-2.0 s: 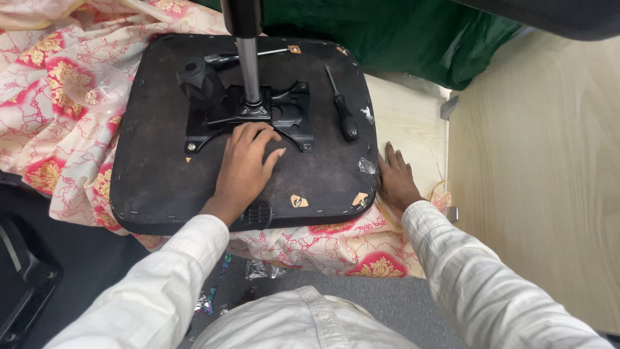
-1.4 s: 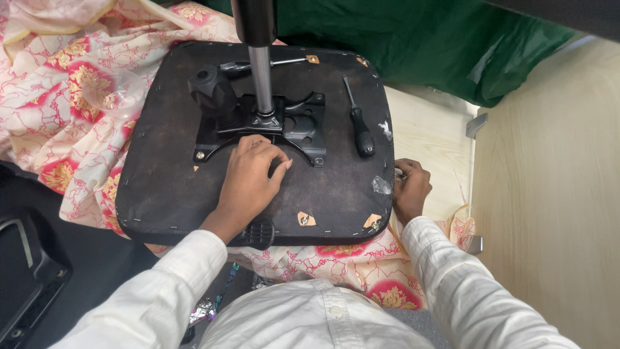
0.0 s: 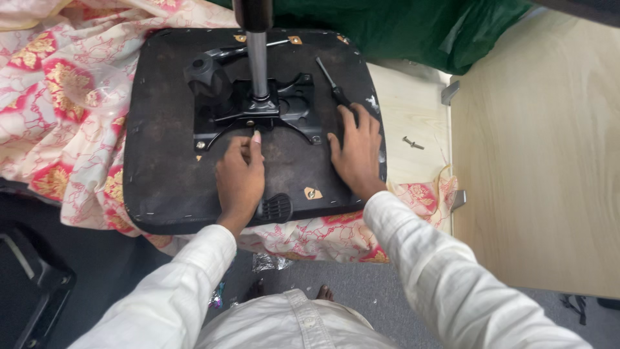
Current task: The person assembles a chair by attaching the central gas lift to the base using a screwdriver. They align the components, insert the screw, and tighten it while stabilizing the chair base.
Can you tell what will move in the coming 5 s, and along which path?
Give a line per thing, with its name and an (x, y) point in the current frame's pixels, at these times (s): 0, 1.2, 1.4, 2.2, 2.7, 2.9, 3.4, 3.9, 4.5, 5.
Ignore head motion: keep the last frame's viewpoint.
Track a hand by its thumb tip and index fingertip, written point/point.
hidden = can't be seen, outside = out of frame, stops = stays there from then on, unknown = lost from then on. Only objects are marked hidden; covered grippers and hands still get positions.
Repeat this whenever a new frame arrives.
large black-handled screwdriver: (336, 91) (320, 145) (313, 141) (262, 116) (264, 113) (251, 81) (247, 95) (240, 90) (248, 91) (248, 88)
black star-shaped chair base with casters: (589, 10) (302, 39) (369, 21) outside stops
left hand: (258, 137)/(257, 150) (242, 73)/outside (251, 68)/outside (155, 147)/(165, 138) (193, 183)/(177, 134) (198, 185)/(186, 134) (203, 188)/(196, 135) stops
right hand: (333, 138)/(343, 110) (320, 172)/(318, 158) (298, 172)/(311, 155) (232, 95)/(252, 73) (225, 105)/(252, 80) (207, 76)/(231, 49) (202, 84)/(233, 64) (188, 77)/(227, 63) (204, 76)/(238, 50) (206, 73)/(234, 43)

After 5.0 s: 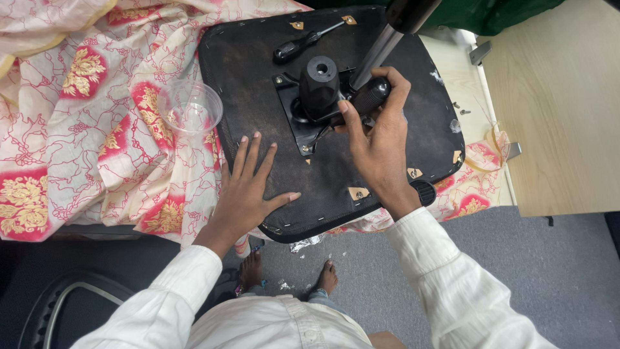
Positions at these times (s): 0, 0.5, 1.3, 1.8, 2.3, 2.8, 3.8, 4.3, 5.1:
large black-handled screwdriver: (356, 105) (351, 103) (345, 97) (351, 98) (343, 102) (346, 99) (352, 94) (342, 95) (339, 100)
left hand: (298, 197)/(275, 146) (299, 199)/(275, 147) (297, 196)/(273, 143) (300, 197)/(275, 144) (298, 199)/(274, 144) (300, 195)/(270, 142) (304, 194)/(274, 141) (307, 168)/(293, 152) (319, 158)/(305, 153)
right hand: (344, 101)/(375, 72) (336, 103)/(369, 73) (322, 99)/(355, 68) (332, 98)/(359, 72) (319, 102)/(345, 78) (323, 103)/(347, 79) (332, 94)/(365, 69) (319, 93)/(354, 70) (315, 102)/(351, 75)

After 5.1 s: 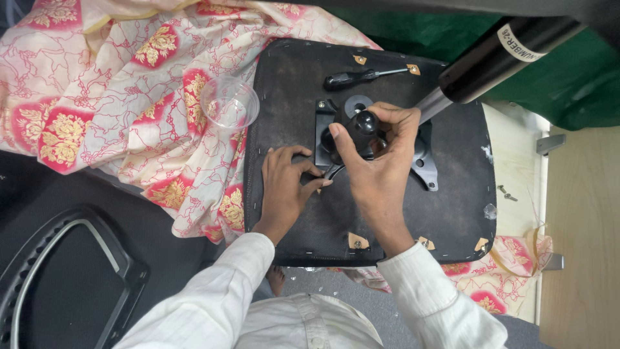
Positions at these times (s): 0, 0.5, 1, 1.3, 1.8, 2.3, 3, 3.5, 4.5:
left hand: (328, 184)/(318, 175) (317, 187)/(309, 169) (311, 190)/(303, 171) (313, 190)/(304, 171) (320, 186)/(313, 170) (322, 174)/(319, 171) (320, 177)/(318, 175) (307, 184)/(303, 157) (303, 183)/(300, 157)
right hand: (333, 129)/(375, 114) (344, 128)/(387, 117) (343, 130)/(379, 116) (336, 141)/(354, 107) (369, 119)/(390, 92) (342, 129)/(368, 108) (328, 132)/(356, 112) (357, 127)/(374, 100) (365, 118)/(372, 98)

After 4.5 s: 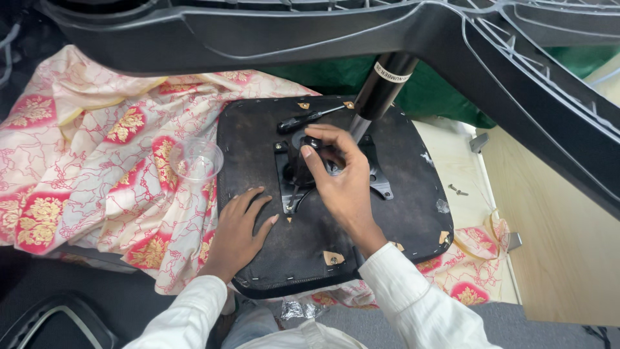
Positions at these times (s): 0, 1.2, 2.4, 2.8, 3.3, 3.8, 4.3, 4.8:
large black-handled screwdriver: (306, 159) (303, 161) (304, 162) (293, 164) (292, 165) (297, 168) (294, 164) (286, 161)
left hand: (274, 219)/(267, 196) (275, 220)/(267, 198) (275, 218)/(270, 196) (283, 217)/(280, 211) (282, 211)/(282, 206) (286, 215)/(283, 210) (281, 227)/(264, 202) (276, 229)/(261, 201)
right hand: (304, 148)/(306, 132) (310, 152)/(308, 135) (311, 153)/(306, 134) (292, 161)/(299, 136) (285, 165)/(292, 140) (285, 164)/(296, 146) (289, 163)/(299, 141) (290, 152)/(292, 131)

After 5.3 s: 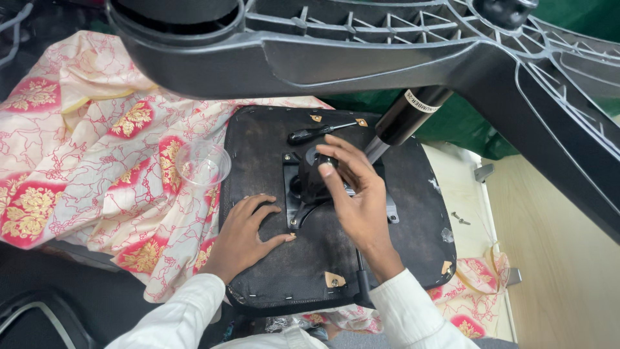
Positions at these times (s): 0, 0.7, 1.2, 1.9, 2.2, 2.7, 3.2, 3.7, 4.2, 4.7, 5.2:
large black-handled screwdriver: (317, 177) (317, 183) (257, 242) (329, 204) (356, 197) (373, 188) (356, 183) (341, 201) (343, 206) (345, 204) (334, 189)
left hand: (290, 240)/(275, 210) (289, 242)/(275, 213) (297, 209)/(293, 188) (299, 233)/(294, 207) (295, 242)/(298, 222) (296, 260)/(298, 227) (297, 261)/(296, 226) (298, 259)/(296, 226) (294, 227)/(293, 205) stops
right hand: (323, 170)/(322, 149) (321, 174)/(326, 156) (275, 224)/(277, 194) (317, 213)/(334, 188) (355, 194)/(379, 182) (374, 186)/(401, 166) (354, 184)/(378, 153) (337, 208)/(359, 171) (339, 214)/(363, 176) (339, 211)/(362, 174) (326, 190)/(343, 167)

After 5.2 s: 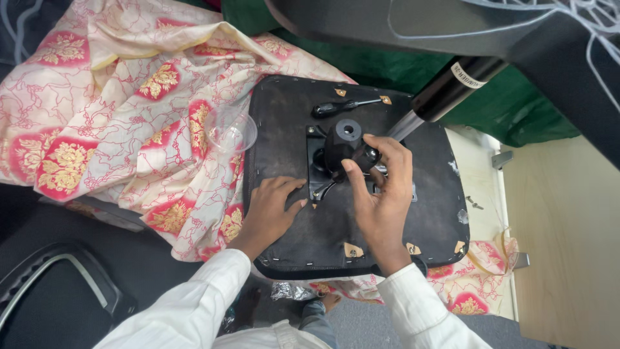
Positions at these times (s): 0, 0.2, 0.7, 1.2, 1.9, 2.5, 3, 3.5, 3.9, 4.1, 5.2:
large black-handled screwdriver: (356, 163) (353, 163) (348, 161) (344, 161) (358, 158) (364, 156) (371, 173) (370, 166) (350, 165) (349, 163) (355, 163)
left hand: (304, 204)/(303, 182) (311, 204)/(311, 182) (317, 200)/(316, 192) (317, 205)/(314, 195) (316, 202)/(310, 196) (316, 203)/(312, 194) stops
right hand: (348, 163)/(368, 140) (343, 160)/(356, 142) (340, 157)/(356, 143) (344, 152)/(351, 142) (357, 148)/(359, 132) (373, 149)/(375, 131) (365, 165)/(391, 161) (361, 166)/(385, 148) (345, 172)/(358, 143) (346, 172)/(354, 140) (354, 158)/(363, 140)

